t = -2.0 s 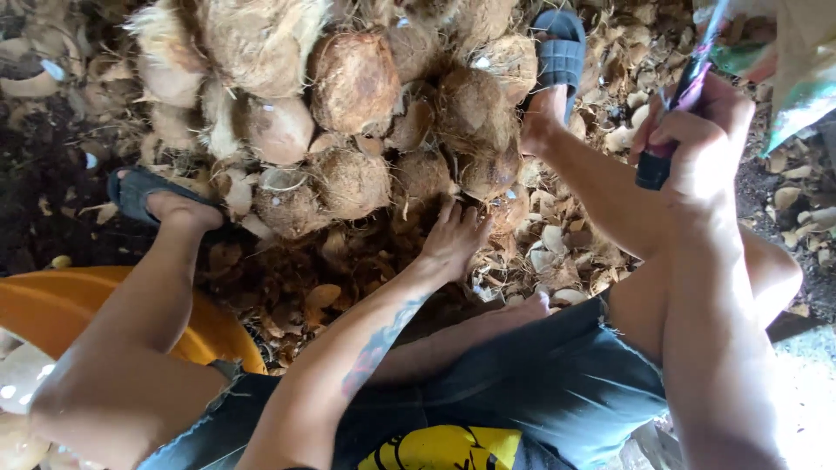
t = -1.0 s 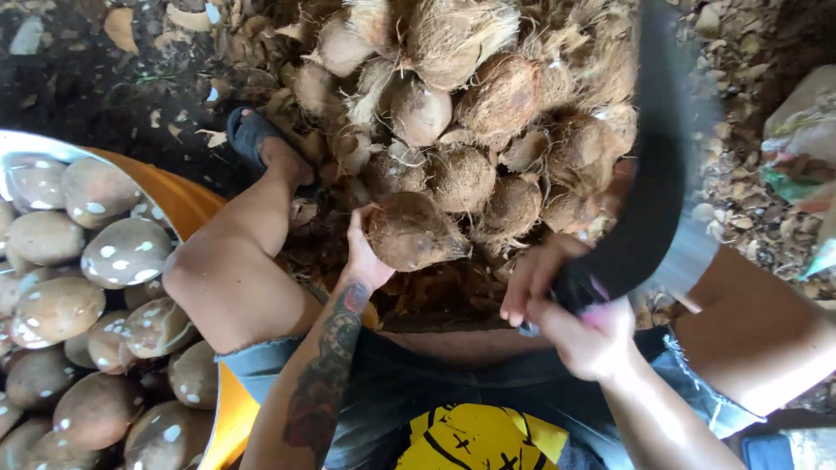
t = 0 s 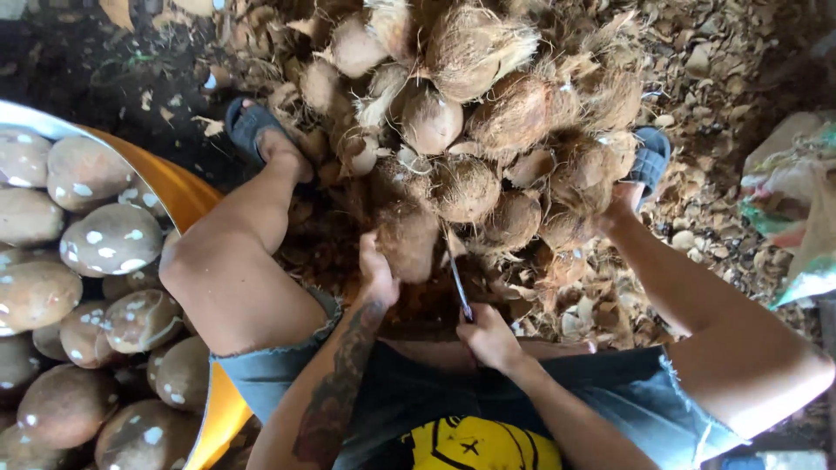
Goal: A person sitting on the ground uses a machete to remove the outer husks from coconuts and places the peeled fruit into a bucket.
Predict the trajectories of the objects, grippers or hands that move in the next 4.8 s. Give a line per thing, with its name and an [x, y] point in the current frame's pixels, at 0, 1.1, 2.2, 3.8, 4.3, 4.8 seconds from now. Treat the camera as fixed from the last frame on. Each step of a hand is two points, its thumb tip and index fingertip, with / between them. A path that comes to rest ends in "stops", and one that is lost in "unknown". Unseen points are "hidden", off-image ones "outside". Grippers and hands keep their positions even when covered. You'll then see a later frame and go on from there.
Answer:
curved machete with purple handle: [460, 285] [584, 251] [490, 292] [455, 297] [454, 297] [456, 289]
left hand: [377, 229]/[392, 228] [391, 216]/[410, 221] [356, 210]/[375, 205] [397, 217]/[410, 229] [391, 223]/[408, 222] [397, 221]/[402, 213]
right hand: [462, 327]/[465, 335] [522, 310]/[519, 319] [482, 340]/[484, 359] [469, 350]/[472, 351] stops

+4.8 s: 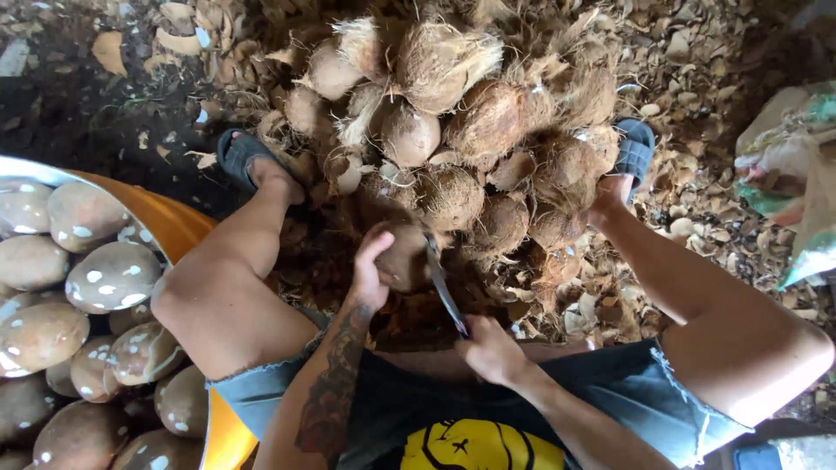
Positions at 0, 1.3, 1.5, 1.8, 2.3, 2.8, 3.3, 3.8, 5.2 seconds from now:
curved machete with purple handle: [447, 295] [464, 296] [485, 272] [544, 360] [461, 297] [469, 300] [457, 292] [513, 318] [484, 280]
brown coconut: [401, 256] [395, 244] [409, 247] [399, 251] [390, 242] [391, 244] [396, 245] [399, 246] [397, 240]
left hand: [386, 233]/[391, 225] [361, 219]/[394, 222] [369, 221]/[400, 224] [381, 224]/[366, 238] [358, 223]/[373, 219] [358, 220]/[392, 216] [371, 221]/[397, 223] [376, 217]/[389, 222] [364, 224]/[392, 219]
right hand: [460, 350]/[463, 354] [458, 337]/[458, 345] [478, 339]/[480, 338] [447, 358]/[451, 358] [446, 342]/[451, 347] [472, 341]/[468, 330] [479, 343]/[470, 326] [444, 291]/[447, 293] [483, 339]/[481, 335]

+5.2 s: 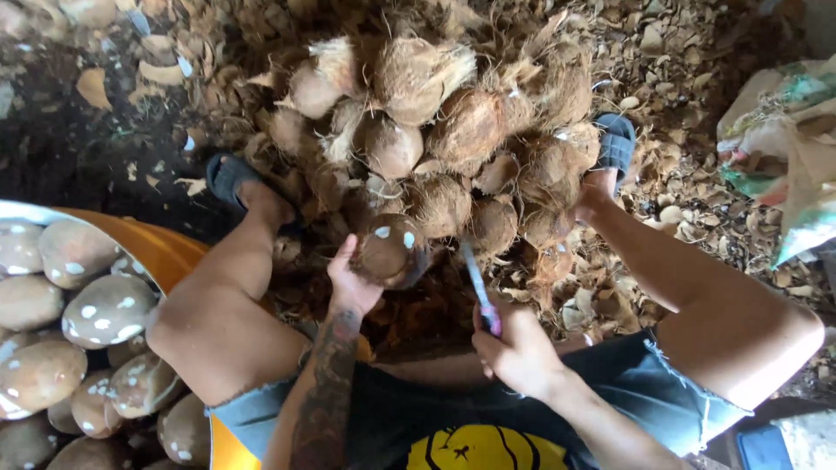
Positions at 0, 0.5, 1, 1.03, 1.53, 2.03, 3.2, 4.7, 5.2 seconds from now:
curved machete with purple handle: [477, 285] [473, 289] [469, 298] [471, 294] [483, 299] [458, 302] [462, 304] [633, 391] [518, 262]
brown coconut: [391, 251] [388, 249] [398, 254] [398, 254] [407, 261] [397, 253] [400, 266] [398, 266] [393, 251]
left hand: [357, 238]/[385, 231] [352, 238]/[378, 225] [374, 238]/[398, 232] [370, 238]/[398, 230] [380, 239]/[408, 236] [383, 242]/[393, 231] [370, 235]/[405, 233] [376, 239]/[392, 240] [353, 240]/[390, 218]
right hand: [481, 342]/[478, 339] [479, 346]/[478, 346] [478, 346]/[475, 344] [479, 340]/[473, 330] [484, 337]/[483, 341] [471, 351]/[471, 355] [472, 346]/[477, 341] [488, 353]/[489, 344] [489, 346]/[495, 349]

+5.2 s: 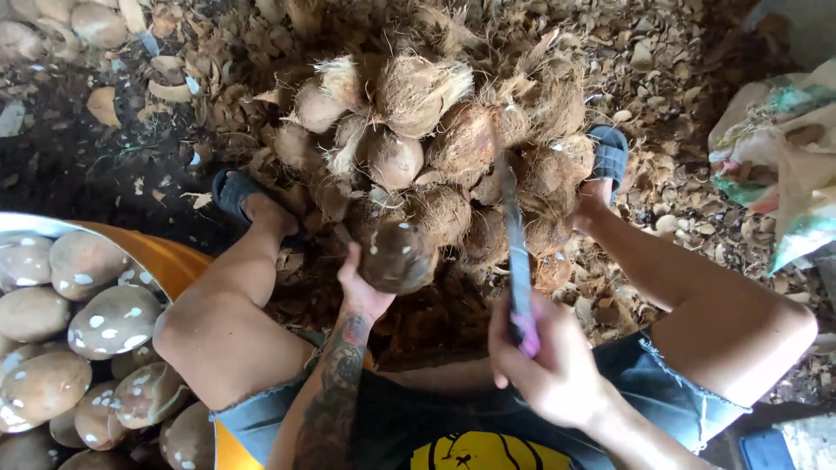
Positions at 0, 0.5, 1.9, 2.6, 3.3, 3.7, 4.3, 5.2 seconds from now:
curved machete with purple handle: [517, 261] [470, 303] [567, 350] [467, 317] [479, 274] [638, 413] [482, 312] [519, 294]
brown coconut: [396, 256] [413, 267] [398, 263] [401, 262] [388, 252] [404, 264] [405, 266] [418, 276]
left hand: [357, 245]/[392, 225] [392, 252]/[397, 241] [373, 240]/[389, 240] [369, 239]/[395, 238] [343, 244]/[381, 230] [384, 241]/[398, 239] [395, 239]/[401, 240] [401, 252]/[412, 249]
right hand: [491, 343]/[497, 345] [474, 371]/[479, 368] [486, 342]/[476, 344] [472, 358]/[476, 373] [483, 345]/[482, 346] [489, 359]/[499, 358] [484, 345]/[483, 359] [499, 346]/[498, 349]

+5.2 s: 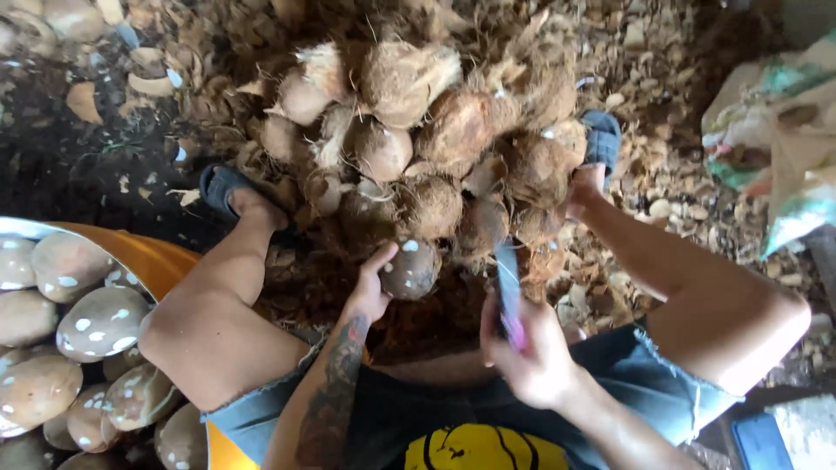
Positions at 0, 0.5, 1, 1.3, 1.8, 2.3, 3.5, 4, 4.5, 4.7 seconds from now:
curved machete with purple handle: [508, 285] [479, 265] [467, 292] [645, 387] [469, 273] [473, 296] [479, 288] [460, 299] [438, 295] [465, 300]
brown coconut: [409, 268] [393, 248] [402, 267] [394, 264] [389, 253] [395, 260] [381, 244] [390, 250] stops
left hand: [390, 244]/[402, 241] [365, 240]/[389, 230] [382, 245]/[398, 237] [377, 235]/[395, 243] [354, 238]/[388, 220] [362, 235]/[392, 232] [340, 223]/[383, 215] [357, 226]/[389, 227] [361, 226]/[390, 230] [352, 226]/[386, 219]
right hand: [489, 338]/[487, 340] [489, 336]/[487, 343] [479, 347]/[482, 355] [495, 341]/[491, 344] [455, 351]/[459, 353] [474, 338]/[476, 344] [477, 330]/[480, 335] [465, 344]/[466, 342] [464, 344]/[457, 332] [466, 373]/[473, 376]

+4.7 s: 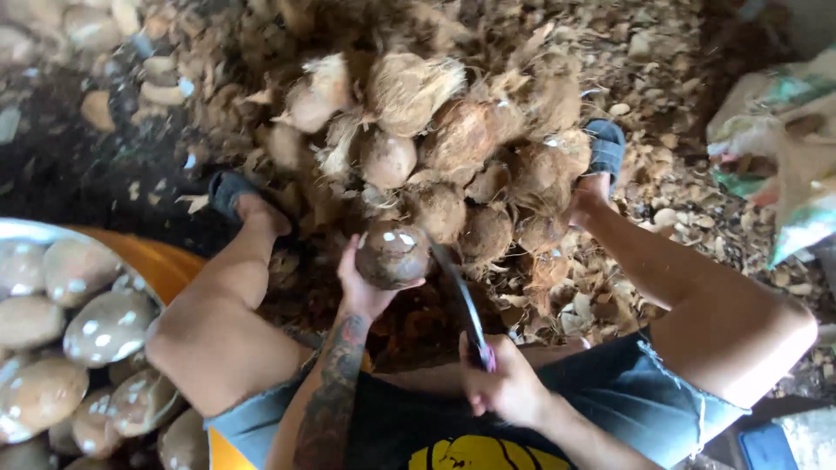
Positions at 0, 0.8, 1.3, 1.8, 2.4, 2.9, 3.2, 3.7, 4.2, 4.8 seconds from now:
curved machete with purple handle: [468, 307] [650, 381] [622, 342] [516, 270] [431, 302] [479, 277] [644, 349] [543, 271] [493, 275] [446, 273]
brown coconut: [392, 255] [393, 266] [389, 259] [397, 264] [397, 257] [389, 261] [398, 280] [402, 286] [383, 261] [395, 270]
left hand: [356, 233]/[391, 226] [370, 236]/[383, 240] [358, 233]/[390, 235] [366, 242]/[391, 238] [371, 235]/[399, 234] [340, 246]/[385, 231] [388, 251]/[394, 249] [391, 254]/[403, 259] [348, 239]/[386, 234] [377, 228]/[410, 240]
right hand: [469, 380]/[475, 382] [485, 348]/[497, 358] [484, 337]/[507, 371] [487, 349]/[490, 354] [468, 361]/[468, 356] [475, 339]/[475, 344] [497, 349]/[509, 351] [482, 347]/[500, 359] [474, 323]/[480, 326] [465, 328]/[463, 313]

